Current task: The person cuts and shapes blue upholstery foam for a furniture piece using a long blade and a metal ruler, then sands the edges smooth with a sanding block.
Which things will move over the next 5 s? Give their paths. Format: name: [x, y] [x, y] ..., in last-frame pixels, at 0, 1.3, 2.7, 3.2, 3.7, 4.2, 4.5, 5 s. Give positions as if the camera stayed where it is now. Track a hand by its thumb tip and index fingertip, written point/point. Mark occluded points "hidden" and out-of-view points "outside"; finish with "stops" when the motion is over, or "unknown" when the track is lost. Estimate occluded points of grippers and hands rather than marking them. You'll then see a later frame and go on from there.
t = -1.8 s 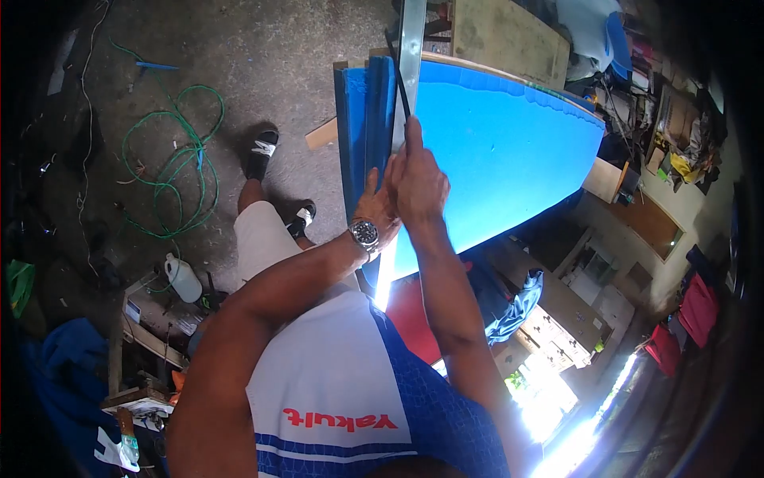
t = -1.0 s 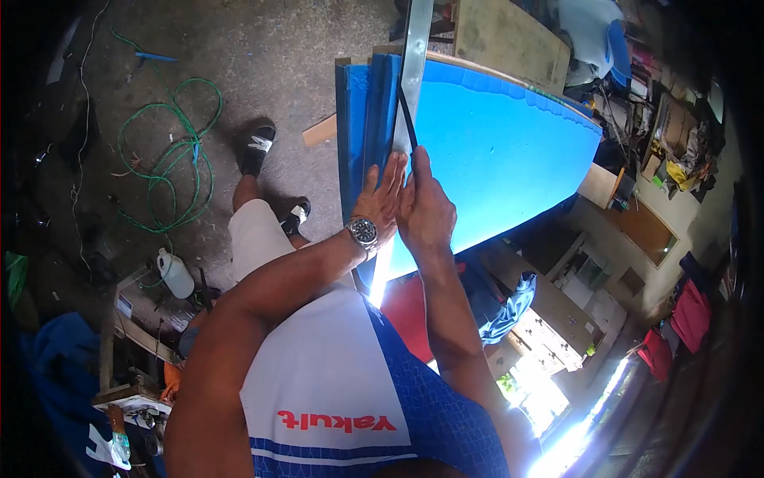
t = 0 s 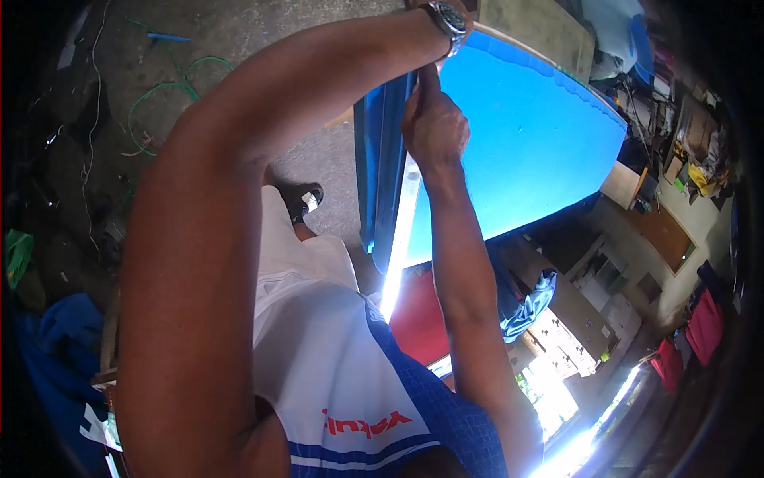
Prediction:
long knife with wrapped handle: [424, 67] [421, 136] hidden [423, 266] [458, 278] [472, 270] [460, 105] [416, 47]
long metal ruler: [412, 165] [412, 165] [412, 165] [404, 141] [480, 154] [510, 117] stops
blue foam strip: hidden hidden hidden hidden hidden [376, 136] [382, 122] [391, 125]
left hand: [449, 32]/[447, 10] [429, 60]/[447, 5] unknown
right hand: [420, 97]/[428, 67] [415, 174]/[430, 145] unknown

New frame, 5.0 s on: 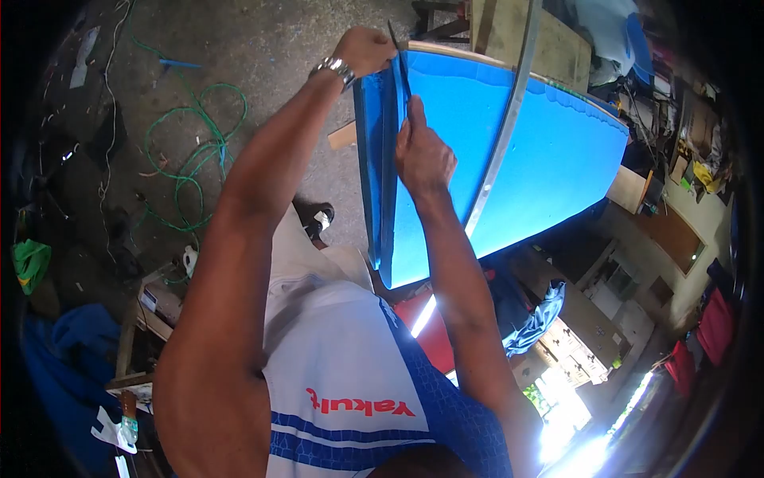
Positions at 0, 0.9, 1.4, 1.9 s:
long knife with wrapped handle: [406, 84] [414, 147] [410, 153] [403, 126]
blue foam strip: [389, 155] [393, 154] [393, 157] [397, 129]
left hand: [393, 50]/[388, 54] [385, 47]/[383, 54] [375, 46]/[373, 54] [359, 51]/[354, 60]
right hand: [406, 124]/[416, 101] [414, 179]/[422, 153] [409, 186]/[419, 157] [404, 162]/[413, 138]

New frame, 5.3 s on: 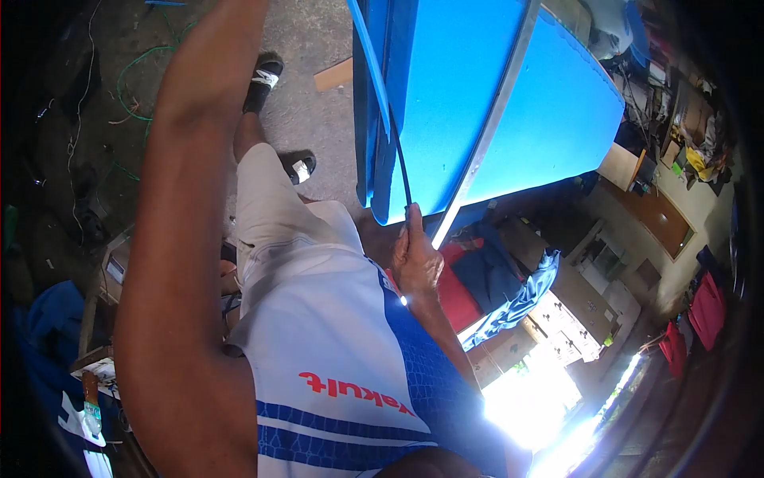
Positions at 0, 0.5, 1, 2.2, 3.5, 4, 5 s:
long knife with wrapped handle: hidden hidden hidden [477, 146] [469, 139] [467, 130] [463, 136]

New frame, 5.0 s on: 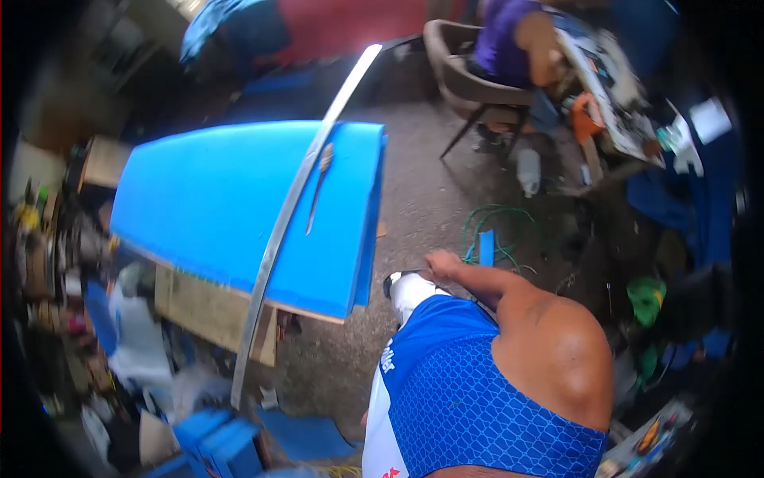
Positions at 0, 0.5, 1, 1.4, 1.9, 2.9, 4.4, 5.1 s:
left hand: [367, 408]/[365, 412] [308, 303]/[291, 303] [329, 259]/[312, 275] [319, 249]/[310, 266] [300, 116]/[292, 118] [380, 87]/[366, 83] [466, 250]/[472, 257] [511, 316]/[513, 320]
right hand: [431, 268]/[430, 264] [508, 326]/[509, 324] [527, 258]/[524, 259] [516, 265]/[514, 267] [504, 193]/[503, 197] [521, 127]/[519, 132] [348, 71]/[347, 85] [418, 211]/[413, 209]

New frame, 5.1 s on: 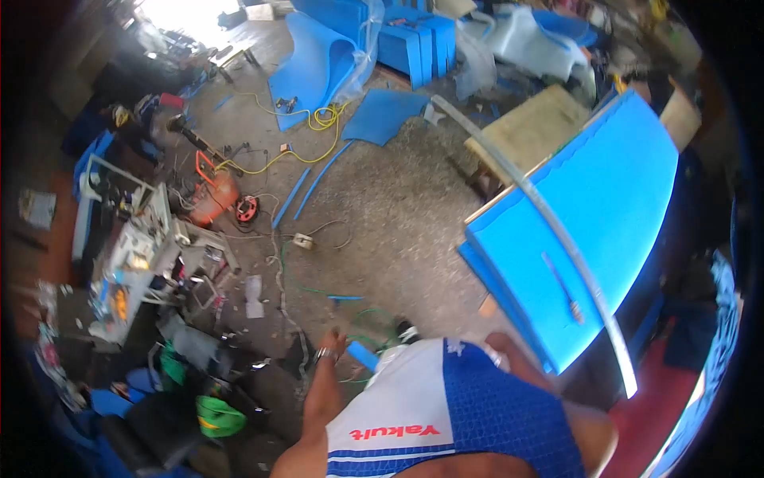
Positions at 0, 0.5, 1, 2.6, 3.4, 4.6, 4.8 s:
brown sanding block: hidden hidden hidden [402, 14] [431, 54] [397, 197] [420, 229]
left hand: [347, 333]/[341, 332] [333, 217]/[329, 218] [303, 200]/[300, 210] [419, 25]/[422, 24] [421, 52]/[425, 51] [478, 190]/[483, 198] [528, 222]/[542, 219]
right hand: [482, 346]/[485, 344] [427, 228]/[429, 232] [396, 113]/[400, 117] [352, 70]/[345, 75] [378, 71]/[378, 80] [392, 191]/[403, 211] [421, 226]/[426, 241]

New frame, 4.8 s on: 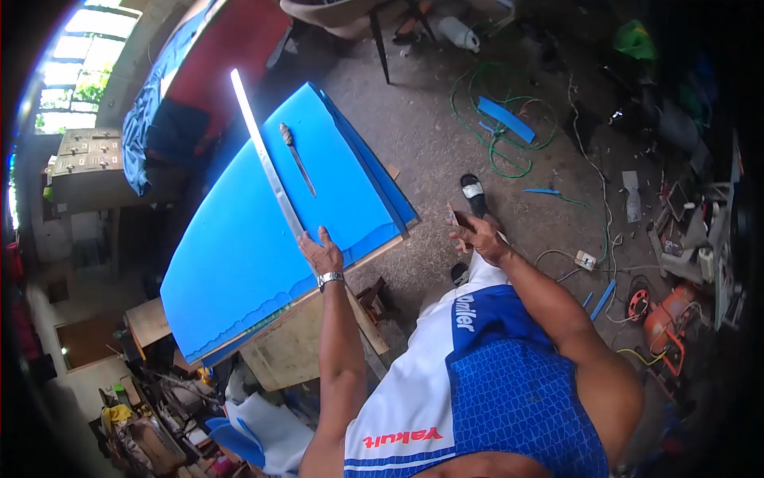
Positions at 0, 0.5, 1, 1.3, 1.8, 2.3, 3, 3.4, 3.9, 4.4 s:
brown sanding block: [457, 227] [338, 93] [344, 119] [326, 101] [332, 107] [346, 130] [354, 136] [354, 138] [334, 114] [342, 125]
right hand: [456, 227]/[451, 214] [336, 99]/[338, 96] [336, 121]/[340, 113] [325, 112]/[328, 103] [329, 116]/[334, 109] [346, 138]/[347, 125] [352, 138]/[344, 124] [352, 142]/[347, 129] [332, 117]/[338, 117] [339, 128]/[344, 125]

